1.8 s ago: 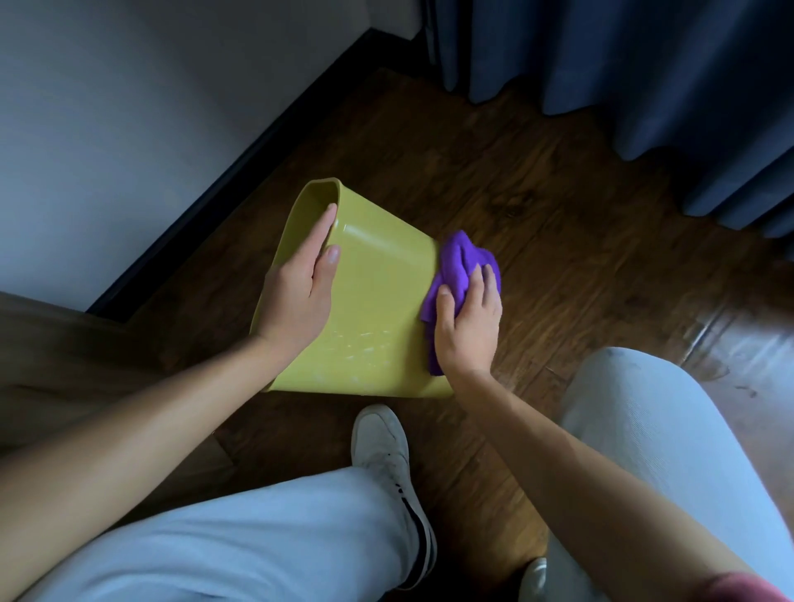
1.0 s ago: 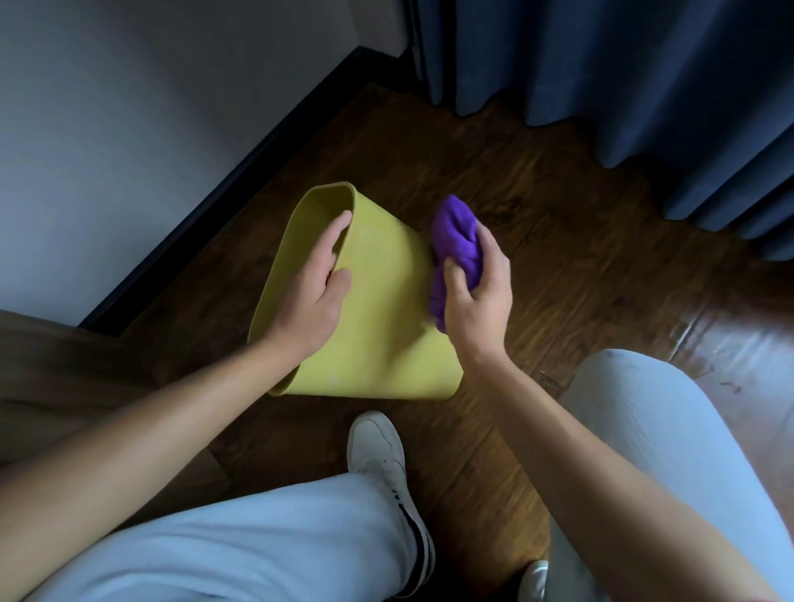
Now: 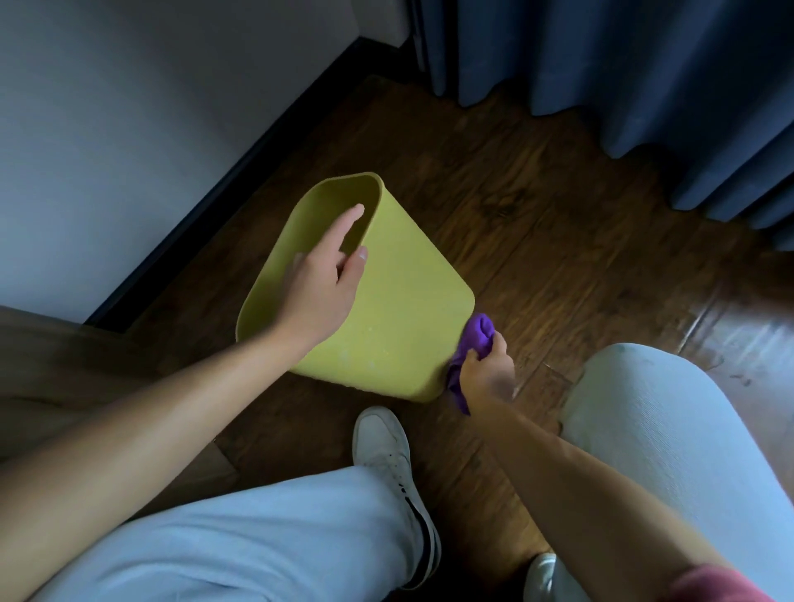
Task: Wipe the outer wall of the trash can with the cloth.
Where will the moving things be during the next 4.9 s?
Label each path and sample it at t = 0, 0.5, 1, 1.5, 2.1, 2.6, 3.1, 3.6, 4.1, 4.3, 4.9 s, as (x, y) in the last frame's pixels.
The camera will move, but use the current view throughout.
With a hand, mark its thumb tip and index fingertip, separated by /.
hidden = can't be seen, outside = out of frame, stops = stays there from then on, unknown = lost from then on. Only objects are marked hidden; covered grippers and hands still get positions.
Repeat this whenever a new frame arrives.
yellow-green plastic trash can: (367, 295) (358, 288) (362, 281) (385, 304) (392, 302) (381, 293) (376, 290) (386, 291) (363, 300) (358, 301) (370, 297)
purple cloth: (471, 354) (466, 280) (475, 276) (492, 260) (412, 218) (396, 255) (491, 314) (472, 275) (474, 293) (479, 302) (490, 326)
left hand: (363, 249)/(362, 205) (346, 337)/(339, 246) (322, 322)/(336, 269) (346, 250)/(352, 203) (352, 249)/(352, 210) (314, 229)/(309, 207) (316, 219)/(313, 197) (332, 234)/(329, 205) (286, 221)/(284, 201) (279, 216)/(279, 202) (278, 216)/(273, 204)
right hand: (476, 348)/(498, 331) (466, 263)/(485, 230) (478, 256)/(496, 224) (499, 235)/(511, 210) (425, 195)/(428, 157) (392, 244)/(405, 221) (493, 289)/(510, 283) (474, 255)/(479, 231) (472, 283)/(475, 249) (474, 300)/(485, 258) (479, 317)/(499, 283)

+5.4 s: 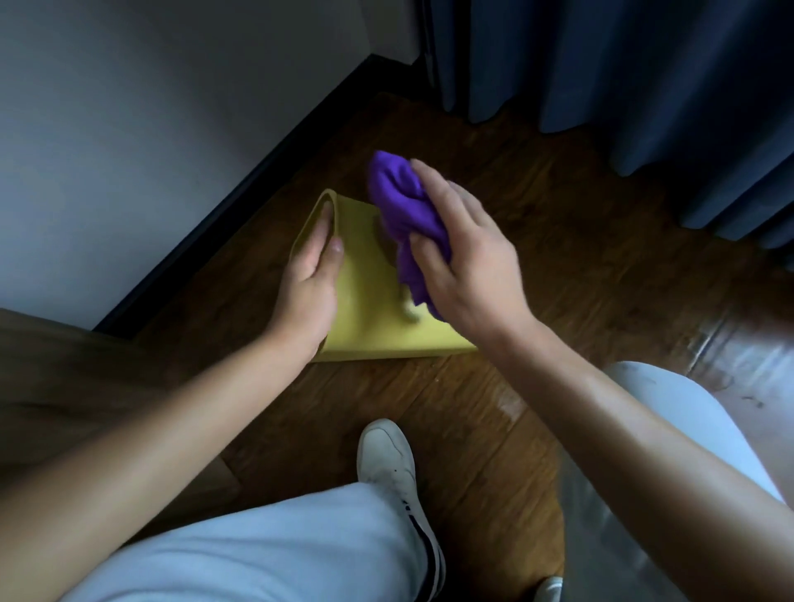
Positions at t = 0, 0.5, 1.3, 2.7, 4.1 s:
yellow-green plastic trash can: (391, 283) (400, 281) (401, 282) (396, 276) (407, 294)
purple cloth: (409, 223) (413, 231) (469, 221) (492, 279) (499, 270)
left hand: (338, 235)/(331, 200) (333, 245)/(332, 211) (352, 241)/(355, 210) (331, 240)/(314, 199) (474, 329)/(469, 256)
right hand: (421, 234)/(427, 166) (399, 240)/(416, 208) (468, 212)/(476, 177) (483, 300)/(500, 250) (456, 217)/(484, 176)

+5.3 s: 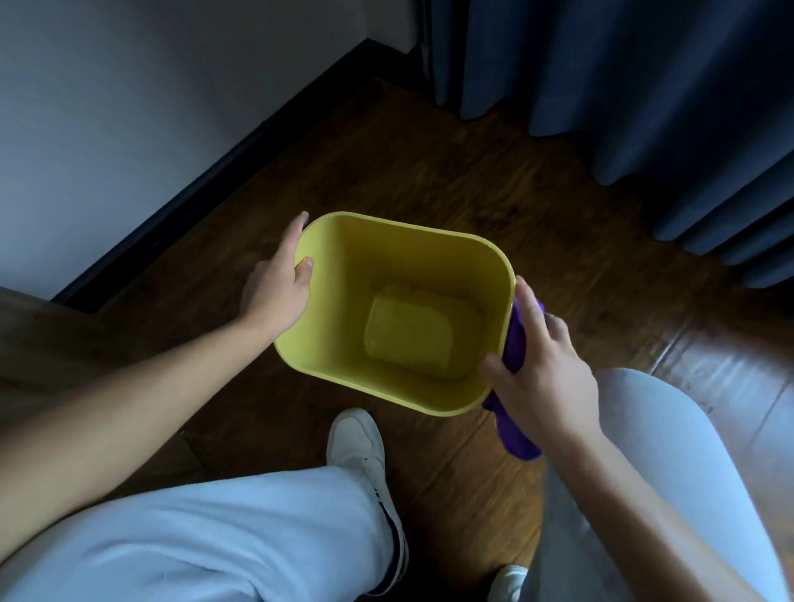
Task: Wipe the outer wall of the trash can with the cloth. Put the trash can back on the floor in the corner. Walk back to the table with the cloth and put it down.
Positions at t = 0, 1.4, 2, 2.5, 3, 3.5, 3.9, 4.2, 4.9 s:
yellow-green plastic trash can: (397, 317) (268, 225) (273, 240) stops
purple cloth: (516, 379) (341, 152) (345, 172) (390, 174) (477, 235) (610, 270) (773, 258) hidden hidden
left hand: (311, 259)/(303, 211) (169, 270)/(134, 222) (178, 282)/(135, 247) (156, 253)/(88, 232) (447, 233)/(440, 216) (619, 238)/(607, 215) (716, 237)/(730, 216) unknown
right hand: (487, 346)/(526, 277) (315, 139)/(293, 111) (319, 157)/(297, 133) (371, 145)/(375, 82) (490, 211)/(474, 151) (638, 285)/(646, 250) outside unknown

